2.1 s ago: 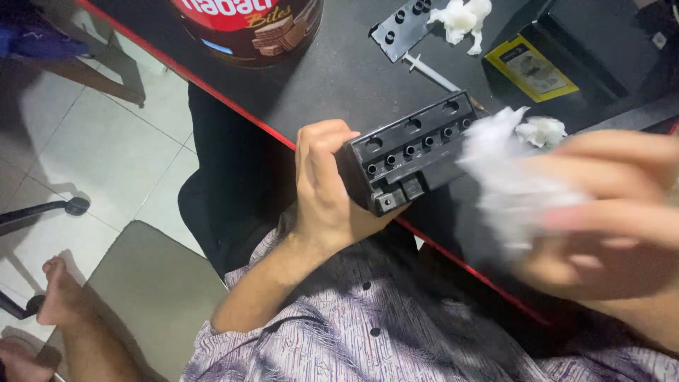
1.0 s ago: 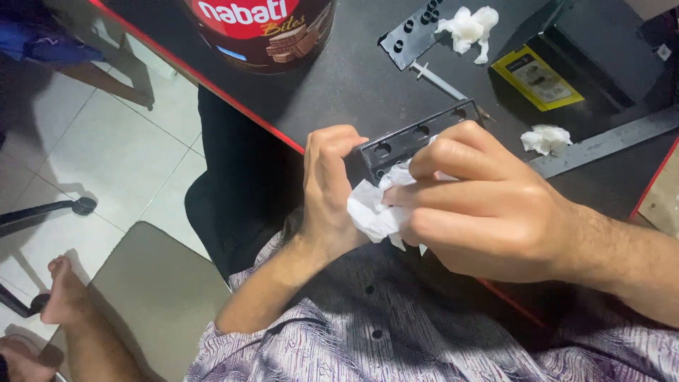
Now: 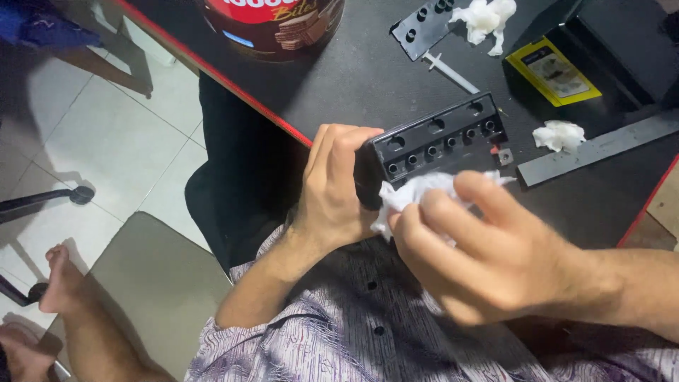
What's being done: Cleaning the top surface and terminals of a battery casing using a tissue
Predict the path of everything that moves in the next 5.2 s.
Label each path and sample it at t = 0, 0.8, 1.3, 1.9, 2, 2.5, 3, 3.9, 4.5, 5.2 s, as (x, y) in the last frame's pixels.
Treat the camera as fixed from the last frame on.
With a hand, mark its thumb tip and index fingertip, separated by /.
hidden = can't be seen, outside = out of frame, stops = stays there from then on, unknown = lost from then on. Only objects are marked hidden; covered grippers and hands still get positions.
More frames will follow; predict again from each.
black motorcycle battery: (433, 149) (436, 153) (434, 151) (431, 146) (432, 148) (429, 122) (420, 106) (436, 133) (426, 133) (426, 135)
large white tissue sheet: (424, 196) (455, 232) (442, 198) (455, 177) (468, 187) (532, 130) (442, 124) (569, 130) (463, 132) (455, 133)
left hand: (402, 184)/(377, 136) (420, 189)/(378, 136) (424, 204)/(376, 134) (405, 185)/(377, 136) (405, 184)/(378, 137) (431, 167)/(359, 79) (411, 158)/(360, 78) (434, 180)/(370, 95) (433, 182)/(370, 97) (427, 185)/(374, 102)
right hand: (404, 238)/(405, 217) (475, 259)/(477, 230) (451, 237)/(435, 227) (466, 226)/(441, 211) (480, 235)/(462, 224) (564, 142)/(553, 138) (438, 171)/(411, 162) (605, 143)/(572, 148) (447, 156)/(426, 170) (456, 172)/(447, 169)

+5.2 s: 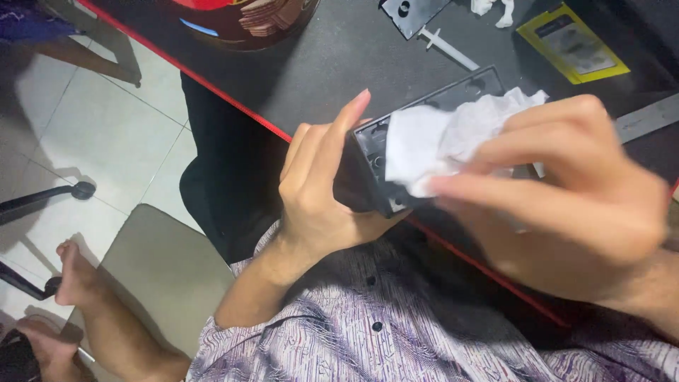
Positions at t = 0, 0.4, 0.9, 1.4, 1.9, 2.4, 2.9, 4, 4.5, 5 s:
black motorcycle battery: (419, 138) (425, 139) (438, 145) (423, 144) (412, 139) (409, 141) (395, 177) (418, 161) (432, 156) (430, 144)
large white tissue sheet: (451, 138) (468, 146) (624, 64) (486, 156) (468, 155) (467, 168) (400, 108) (438, 93) (499, 80) (539, 107)
left hand: (421, 194)/(358, 102) (411, 185)/(367, 106) (417, 174)/(375, 110) (409, 173)/(374, 103) (402, 177)/(370, 112) (403, 182)/(367, 115) (419, 181)/(362, 128) (427, 191)/(369, 123) (426, 191)/(375, 118) (416, 191)/(369, 109)
right hand: (453, 183)/(442, 180) (494, 186)/(461, 189) (625, 88)/(641, 53) (546, 178)/(514, 183) (496, 237)/(462, 188) (499, 233)/(468, 187) (420, 158)/(376, 144) (525, 97)/(460, 86) (538, 100)/(525, 70) (532, 123)/(524, 148)

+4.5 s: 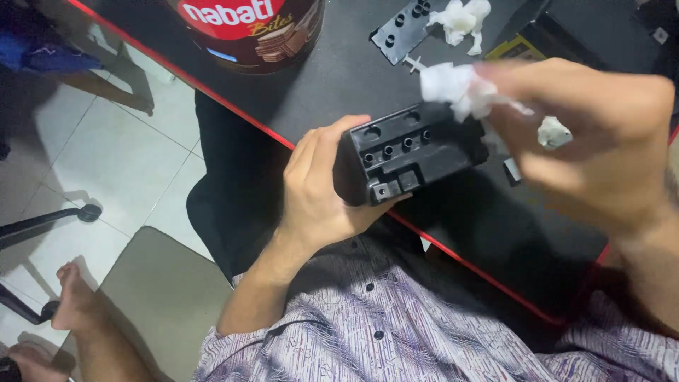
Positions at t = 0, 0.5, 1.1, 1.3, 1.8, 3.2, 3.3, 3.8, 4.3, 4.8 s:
black motorcycle battery: (412, 154) (409, 144) (418, 210) (416, 217) (404, 211) (406, 183) (405, 186) (416, 182) (409, 171) (414, 183)
large white tissue sheet: (462, 90) (499, 114) (400, 187) (375, 201) (368, 199) (447, 187) (471, 185) (512, 175) (410, 199) (489, 178)
left hand: (409, 185)/(363, 123) (400, 185)/(357, 115) (381, 187)/(384, 168) (381, 190)/(381, 167) (381, 198)/(378, 169) (381, 187)/(378, 163) (382, 188)/(378, 162) (387, 199)/(378, 162) (381, 192)/(377, 161) (382, 190)/(378, 158)
right hand: (494, 106)/(480, 81) (495, 127)/(491, 149) (436, 166)/(404, 186) (413, 188)/(381, 204) (409, 196)/(366, 201) (483, 188)/(446, 186) (514, 188)/(471, 182) (538, 175)/(506, 158) (448, 199)/(394, 202) (524, 180)/(471, 183)

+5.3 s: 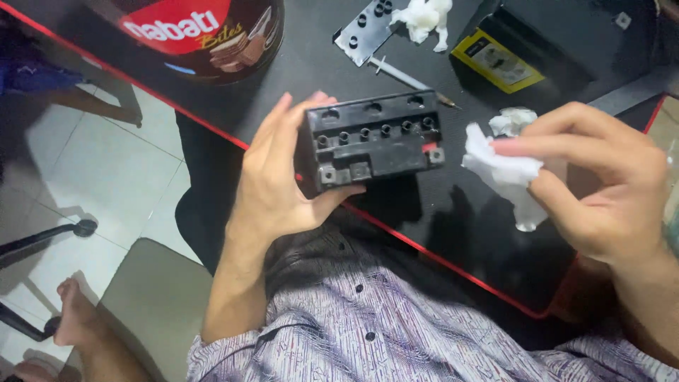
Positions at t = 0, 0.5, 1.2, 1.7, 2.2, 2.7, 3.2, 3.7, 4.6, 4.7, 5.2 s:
black motorcycle battery: (371, 143) (363, 125) (354, 121) (359, 118) (361, 118) (359, 122) (374, 95) (372, 92) (376, 107) (377, 119) (380, 137)
large white tissue sheet: (504, 170) (516, 117) (438, 127) (425, 141) (454, 141) (425, 133) (453, 125) (433, 132) (465, 139) (446, 164) (385, 174)
left hand: (366, 185)/(324, 109) (348, 170)/(317, 61) (340, 167)/(317, 70) (345, 166)/(315, 64) (347, 164)/(318, 65) (346, 166)/(302, 80) (348, 129)/(312, 63) (348, 130)/(312, 62) (364, 158)/(308, 80) (370, 172)/(308, 93) (363, 174)/(323, 118)
right hand: (532, 159)/(506, 141) (525, 128)/(528, 121) (436, 146)/(426, 142) (465, 126)/(428, 135) (479, 140)/(474, 148) (471, 132)/(431, 128) (481, 101)/(474, 100) (452, 115)/(442, 119) (490, 142)/(450, 129) (468, 149)/(437, 153) (387, 179)/(375, 170)

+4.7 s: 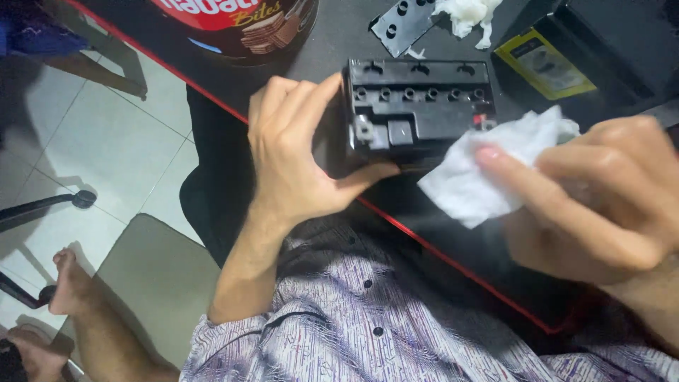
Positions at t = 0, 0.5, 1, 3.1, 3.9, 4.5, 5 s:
black motorcycle battery: (416, 115) (418, 134) (416, 136) (410, 136) (413, 135) (415, 131) (398, 134)
large white tissue sheet: (488, 170) (418, 177) (415, 186) (454, 205) stops
small crumpled tissue wad: (467, 15) (467, 15) (467, 15) (405, 178) (394, 172) (395, 168) (388, 173)
left hand: (402, 170)/(342, 80) (394, 172)/(357, 108) (380, 169)/(356, 111) (399, 180)/(350, 114) stops
right hand: (517, 156)/(482, 158) (423, 181)/(410, 170) (403, 214)/(402, 178) (406, 196)/(400, 174) (404, 214)/(400, 186) (399, 203)/(384, 185) (385, 175)/(392, 186)

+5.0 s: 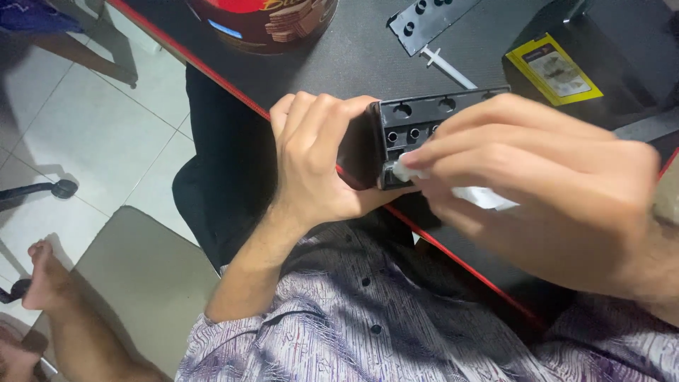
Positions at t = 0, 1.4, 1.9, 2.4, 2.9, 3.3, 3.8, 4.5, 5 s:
black motorcycle battery: (419, 129) (421, 109) (428, 112) (413, 119) (425, 127) (435, 133) (422, 133) (434, 131) (433, 131)
small crumpled tissue wad: (405, 169) hidden hidden (380, 186) (410, 180) (409, 206) (426, 174) (434, 167) (433, 177)
left hand: (416, 177)/(373, 110) (385, 164)/(367, 111) (388, 168)/(369, 108) (402, 178)/(370, 112) (411, 178)/(370, 110) (412, 181)/(370, 112) stops
right hand: (415, 168)/(423, 178) (381, 193)/(369, 213) (398, 188)/(369, 229) (414, 201)/(418, 224) (437, 179)/(457, 224) (431, 232)/(452, 243) (420, 179)/(438, 174) (447, 202)/(447, 184) (442, 226)/(457, 210)

